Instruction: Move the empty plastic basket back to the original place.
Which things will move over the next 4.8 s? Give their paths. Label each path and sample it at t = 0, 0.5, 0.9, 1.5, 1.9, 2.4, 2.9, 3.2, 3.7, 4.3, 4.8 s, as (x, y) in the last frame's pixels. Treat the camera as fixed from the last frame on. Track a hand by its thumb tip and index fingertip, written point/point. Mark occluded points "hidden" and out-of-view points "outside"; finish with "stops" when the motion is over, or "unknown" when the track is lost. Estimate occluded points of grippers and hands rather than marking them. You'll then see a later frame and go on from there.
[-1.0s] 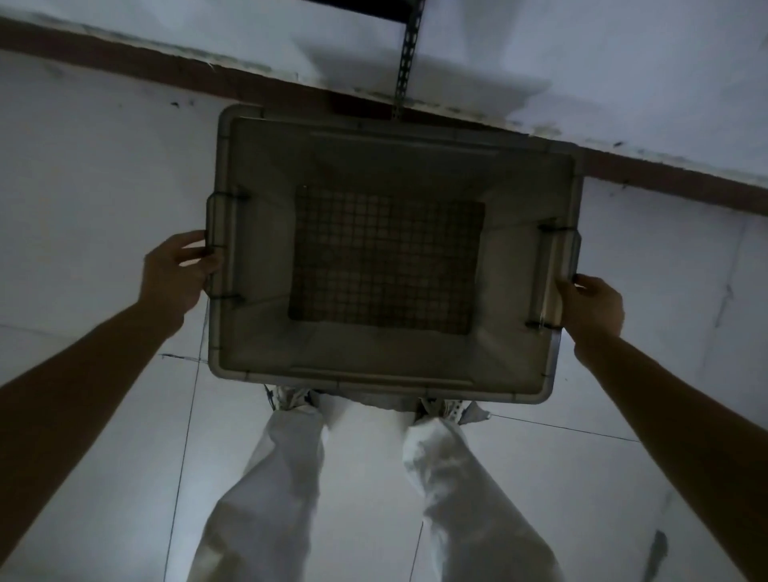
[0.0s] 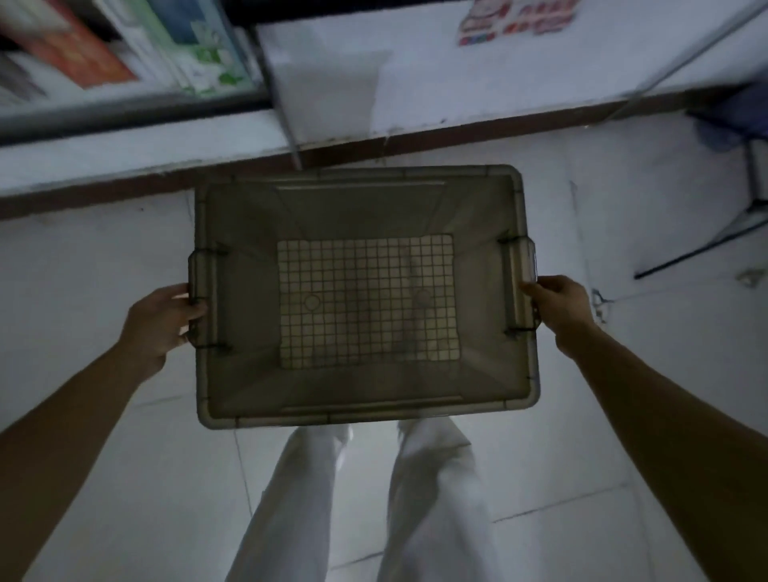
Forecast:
translucent gray plastic basket: (365, 298) (510, 378) (767, 568) outside outside outside outside outside outside outside outside
left hand: (208, 305)/(199, 287) (317, 282)/(312, 245) (618, 354)/(605, 300) outside outside outside outside outside outside outside outside
right hand: (523, 282)/(530, 281) (711, 468)/(699, 465) outside outside outside outside outside outside outside outside outside

